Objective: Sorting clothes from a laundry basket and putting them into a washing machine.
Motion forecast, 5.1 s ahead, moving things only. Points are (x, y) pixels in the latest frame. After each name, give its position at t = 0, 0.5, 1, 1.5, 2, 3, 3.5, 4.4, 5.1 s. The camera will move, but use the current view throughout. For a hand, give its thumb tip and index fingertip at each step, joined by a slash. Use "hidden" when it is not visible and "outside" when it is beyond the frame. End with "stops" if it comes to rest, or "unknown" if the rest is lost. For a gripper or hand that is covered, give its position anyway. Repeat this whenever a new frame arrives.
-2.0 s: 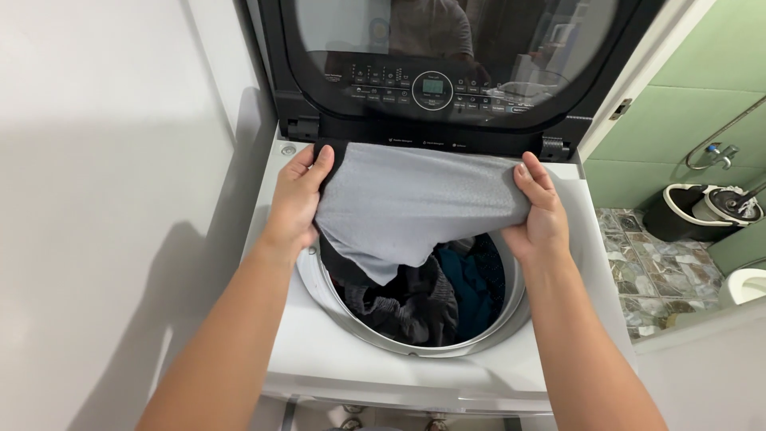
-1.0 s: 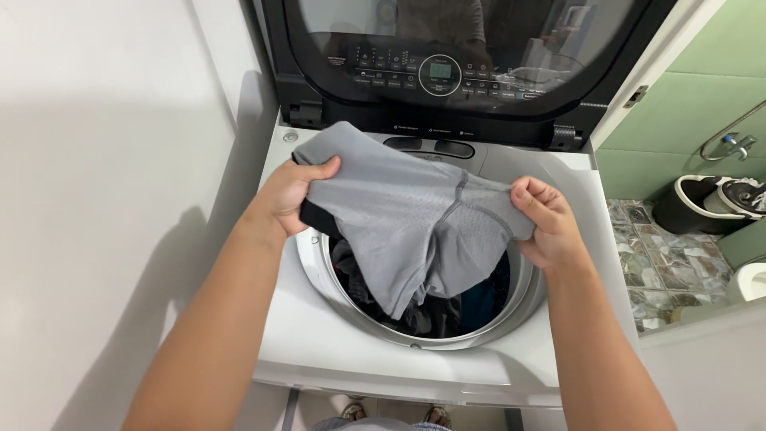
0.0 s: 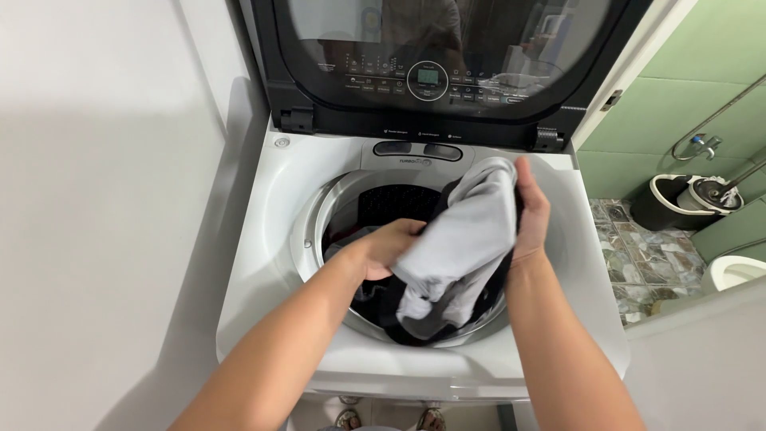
light gray boxer briefs with black waistband: (461, 245) (424, 224) (442, 219) (429, 201) (389, 203) (462, 192) (468, 280) stops
dark gray drawstring shorts: (413, 302) (413, 302) (413, 302) (413, 302) (413, 302) (413, 302) (405, 251) (392, 252) (413, 207)
left hand: (437, 245)/(448, 242) (382, 175)/(427, 174) (434, 220)/(413, 191) (340, 186)/(370, 189) (370, 162)/(393, 154) (439, 143)/(443, 165) (384, 257)/(360, 243) (394, 144)/(404, 156) (494, 238)/(503, 219)
right hand: (522, 159)/(491, 172) (484, 213)/(449, 237) (493, 159)/(477, 166) (570, 159)/(565, 184) (451, 204)/(432, 208) (501, 175)/(496, 177) (405, 251)/(427, 247) (465, 214)/(484, 199) (442, 241)/(460, 224)

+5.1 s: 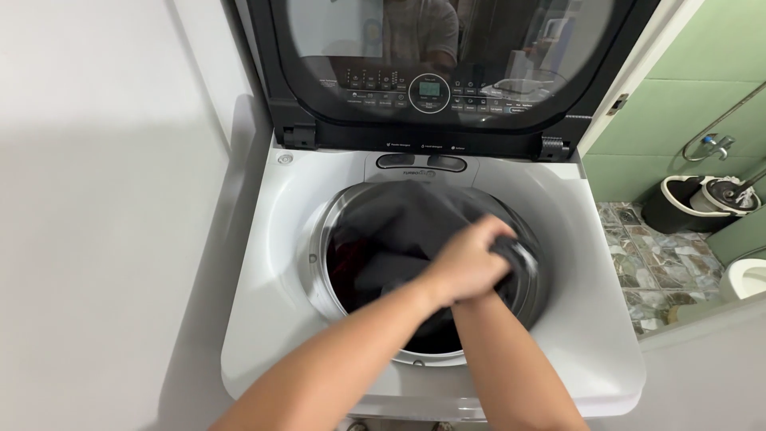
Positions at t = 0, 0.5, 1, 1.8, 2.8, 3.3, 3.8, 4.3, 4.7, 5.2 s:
dark gray drawstring shorts: (416, 233) (408, 260) (404, 270) (422, 210) (436, 275) (413, 241) (430, 258) (390, 270) (411, 255) (448, 288)
left hand: (502, 256)/(510, 236) (384, 189)/(372, 188) (391, 180)/(398, 198) (395, 249)/(409, 249) (467, 275)/(498, 196) (479, 310)/(495, 264) (449, 240)/(446, 234) (333, 205)/(348, 210) (347, 192)/(363, 205) (362, 321)/(354, 293)
right hand: (449, 258)/(467, 241) (434, 256)/(438, 251) (436, 264)/(450, 243) (479, 192)/(480, 182) (432, 223)/(406, 220) (445, 222)/(420, 217) (438, 224)/(415, 218) (448, 235)/(441, 224) (534, 208)/(558, 156) (526, 235)/(510, 219)

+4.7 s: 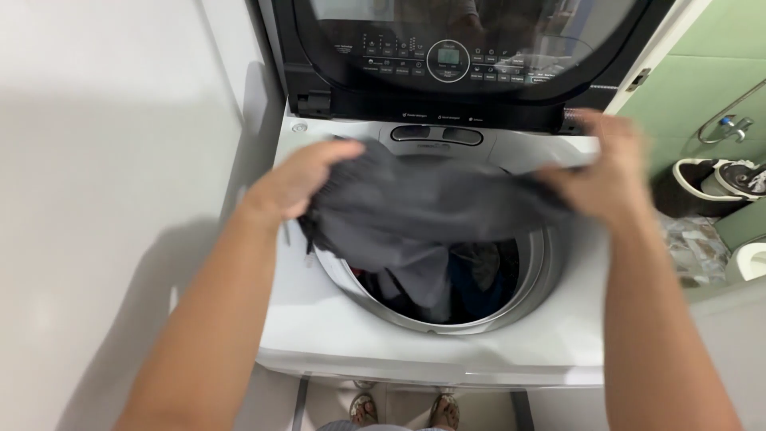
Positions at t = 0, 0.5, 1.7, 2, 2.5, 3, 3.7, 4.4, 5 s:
dark gray drawstring shorts: (425, 213) (461, 247) (444, 151) (421, 195) (399, 242) (402, 242) (416, 276) stops
left hand: (360, 151)/(375, 167) (373, 282)/(364, 258) (373, 101)/(392, 69) (384, 151)/(376, 115) (367, 207)/(379, 200) (373, 206)/(384, 195) (417, 230)/(418, 225) outside outside
right hand: (548, 172)/(575, 117) (540, 196)/(524, 180) (536, 96)/(538, 78) (490, 157)/(491, 139) (412, 275)/(413, 246) (387, 302)/(394, 287) (506, 295)/(510, 277) outside outside

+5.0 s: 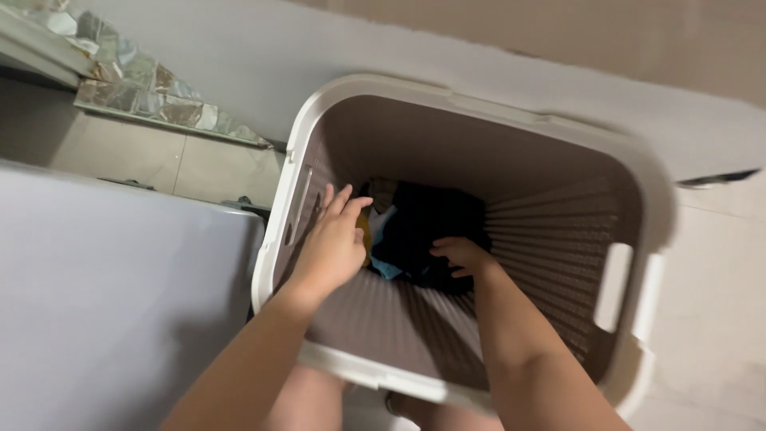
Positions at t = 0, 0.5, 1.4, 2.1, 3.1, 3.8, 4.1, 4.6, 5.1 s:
black T-shirt: (429, 233) (414, 220) hidden hidden hidden hidden hidden hidden hidden
left hand: (355, 236)/(365, 204) (367, 224)/(363, 182) unknown
right hand: (431, 253)/(437, 245) (432, 186)/(425, 191) unknown

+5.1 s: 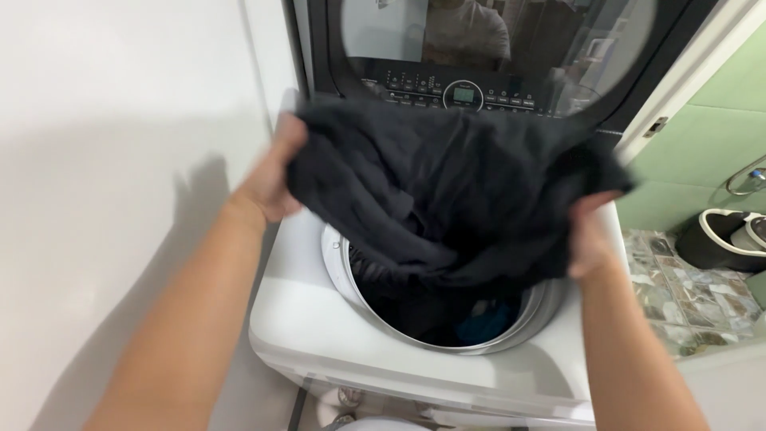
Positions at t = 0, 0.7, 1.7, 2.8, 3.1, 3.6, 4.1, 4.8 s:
black T-shirt: (449, 192) (461, 259) (411, 240) (403, 242) (434, 243) (479, 237) (453, 156) (446, 234)
left hand: (284, 119)/(333, 129) (407, 256)/(410, 250) (347, 193)/(375, 191) (379, 242)/(403, 229) (388, 228)/(419, 238) (332, 255)/(309, 254) (277, 86)/(330, 93) (290, 150)/(326, 153)
right hand: (604, 215)/(556, 185) (516, 217)/(485, 208) (511, 202)/(491, 212) (474, 207)/(431, 218) (536, 173)/(505, 182) (696, 131)/(672, 136) (651, 144)/(623, 124) (686, 204)/(640, 197)

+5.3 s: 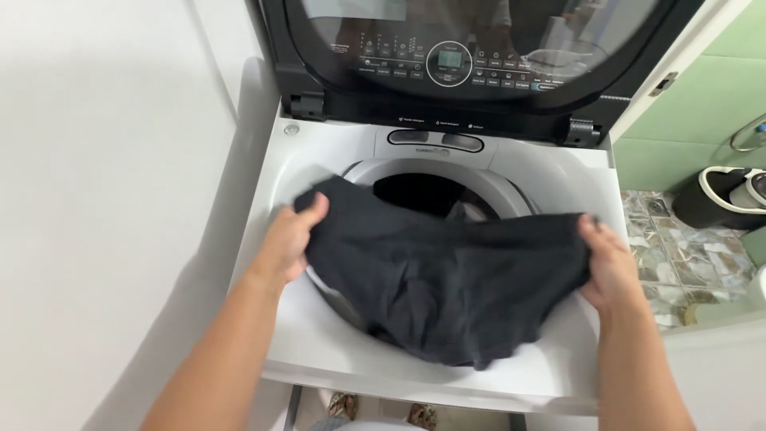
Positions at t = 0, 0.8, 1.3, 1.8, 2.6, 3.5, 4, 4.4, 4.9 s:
black T-shirt: (443, 273) (440, 224) (447, 227) (436, 219) (456, 205) (446, 218) (445, 224) (463, 220) (394, 214)
left hand: (314, 191)/(328, 190) (269, 186)/(294, 172) (281, 210)/(293, 165) (247, 104)/(266, 110) (228, 106)/(271, 102) (256, 155)/(277, 147) (271, 144)/(295, 140) (402, 211)/(407, 230) (423, 149)/(439, 161)
right hand: (597, 219)/(581, 216) (628, 225)/(600, 202) (629, 240)/(627, 225) (642, 163)/(616, 156) (703, 156)/(642, 144) (677, 205)/(626, 193) (664, 199)/(603, 183) (549, 181)/(500, 161) (494, 223)/(493, 197)

